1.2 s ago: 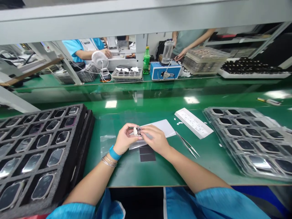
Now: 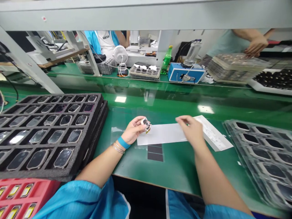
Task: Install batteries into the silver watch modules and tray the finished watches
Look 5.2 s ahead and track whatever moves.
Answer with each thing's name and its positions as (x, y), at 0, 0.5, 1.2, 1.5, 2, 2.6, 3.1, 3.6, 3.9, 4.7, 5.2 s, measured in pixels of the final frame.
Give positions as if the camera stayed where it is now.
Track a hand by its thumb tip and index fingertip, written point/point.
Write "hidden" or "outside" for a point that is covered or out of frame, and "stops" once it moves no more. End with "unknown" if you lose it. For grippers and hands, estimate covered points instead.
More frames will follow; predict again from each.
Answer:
silver watch module with yellow-edged battery: (146, 124) (151, 133) (152, 133) (147, 125) (150, 132) (153, 136) (140, 124) (134, 120) (135, 122) (145, 133) (144, 133)
left hand: (147, 126)/(145, 119) (152, 135)/(151, 127) (153, 136)/(153, 129) (146, 125)/(145, 121) (151, 131)/(152, 127) (154, 136)/(155, 131) (142, 122)/(142, 121) (135, 118)/(135, 118) (137, 119)/(135, 119) (149, 128)/(147, 126) (149, 129)/(148, 127)
right hand: (177, 118)/(177, 120) (155, 131)/(155, 129) (152, 131)/(154, 127) (148, 135)/(148, 130) (157, 129)/(158, 124) (156, 130)/(155, 127) (150, 124)/(149, 120) (140, 128)/(138, 129) (139, 128)/(139, 130) (147, 130)/(151, 130) (147, 132)/(151, 130)

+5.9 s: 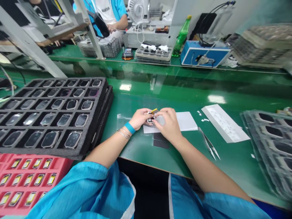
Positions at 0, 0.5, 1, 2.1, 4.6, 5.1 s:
white paper sheet: (178, 122) (178, 122) (178, 122) (178, 122) (169, 120) (229, 124)
left hand: (155, 116)/(154, 114) (157, 121)/(157, 116) (151, 114)/(155, 112) (162, 120)/(160, 118) (139, 127)/(139, 113) (151, 101)/(147, 93)
right hand: (154, 119)/(155, 116) (158, 113)/(158, 114) (154, 117)/(150, 117) (152, 121)/(150, 110) (178, 119)/(178, 115) (223, 120)/(226, 109)

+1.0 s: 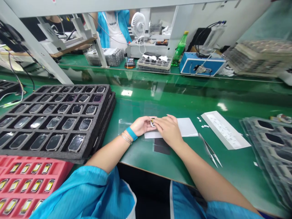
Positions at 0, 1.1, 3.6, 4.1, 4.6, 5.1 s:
white paper sheet: (180, 128) (180, 128) (167, 125) (221, 128) (149, 101) (173, 105)
empty clear plastic film: (125, 125) (125, 125) (125, 125) (125, 125) (125, 125) (152, 116)
left hand: (152, 120)/(156, 118) (163, 126)/(161, 124) (140, 132)/(141, 118) (153, 107)/(149, 100) (147, 96)/(146, 94) (132, 99)/(131, 98)
right hand: (155, 123)/(152, 123) (153, 126)/(151, 116) (179, 125)/(179, 122) (221, 127)/(224, 116) (149, 105)/(151, 104) (163, 95)/(160, 92)

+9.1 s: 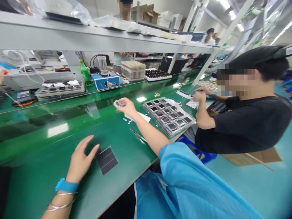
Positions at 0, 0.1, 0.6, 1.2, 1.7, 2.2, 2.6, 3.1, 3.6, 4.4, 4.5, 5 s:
silver watch module with yellow-edged battery: (119, 104) (109, 113) (89, 147) (92, 147) (87, 145) (89, 147) (91, 148) (92, 149) (97, 150) (98, 152) (97, 153) (88, 150)
left hand: (98, 146)/(94, 136) (94, 144)/(90, 135) (96, 152)/(91, 140) (99, 152)/(90, 140) (89, 146)/(81, 139) (87, 150)/(84, 140) (90, 152)/(87, 142) (91, 151)/(89, 142) (97, 151)/(98, 144) (100, 150)/(101, 146) (99, 148)/(100, 145) (89, 145)/(88, 145)
right hand: (117, 110)/(118, 103) (109, 117)/(109, 109) (95, 147)/(94, 147) (97, 148)/(95, 150) (129, 113)/(127, 114) (97, 145)/(97, 145) (93, 148)/(96, 141) (97, 142)/(99, 136) (97, 145)/(97, 142) (97, 147)/(93, 145) (96, 144)/(92, 141) (101, 149)/(100, 150)

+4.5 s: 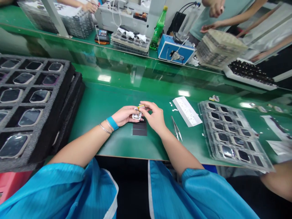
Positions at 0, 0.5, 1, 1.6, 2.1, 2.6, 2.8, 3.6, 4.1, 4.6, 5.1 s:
silver watch module with yellow-edged battery: (137, 115) (131, 108) (131, 107) (132, 108) (135, 112) (135, 112) (136, 112) (135, 108) (134, 108) (131, 108) (130, 109)
clear plastic tray of watches: (231, 134) (231, 134) (231, 134) (231, 134) (231, 134) (231, 134) (231, 134) hidden hidden (241, 130) (244, 127)
small black adhesive pad: hidden hidden (137, 113) (142, 107) (139, 112) (138, 112) (138, 112) hidden hidden hidden hidden
left hand: (141, 113)/(142, 111) (134, 104)/(133, 103) (134, 104)/(133, 102) (134, 105)/(135, 103) (140, 109)/(139, 109) (140, 110)/(139, 108) (139, 110)/(140, 108) (138, 108)/(140, 105) (137, 109)/(139, 105) (133, 108)/(136, 104) (133, 109)/(133, 105)
right hand: (141, 108)/(140, 102) (138, 114)/(137, 114) (137, 112)/(137, 114) (142, 108)/(144, 110) (138, 113)/(145, 109) (138, 114)/(139, 113) (143, 107)/(148, 100) unknown

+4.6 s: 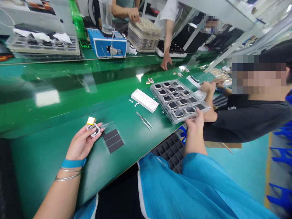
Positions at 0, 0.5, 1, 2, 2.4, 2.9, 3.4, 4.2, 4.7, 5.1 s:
silver watch module with yellow-edged battery: (94, 130) (94, 132) (95, 134) hidden hidden hidden (97, 133) stops
clear plastic tray of watches: (179, 100) (180, 95) (182, 62) hidden hidden hidden hidden hidden hidden hidden
beige tray of black screens: hidden hidden hidden outside outside outside outside outside hidden (213, 105)
left hand: (97, 128)/(97, 123) (97, 130)/(95, 125) (97, 131)/(96, 130) unknown
right hand: (198, 103)/(192, 102) (196, 104)/(196, 101) (196, 72)/(197, 65) (174, 53)/(174, 52) (168, 85)/(166, 85) (176, 82)/(174, 80) outside outside outside (205, 123)/(200, 121)

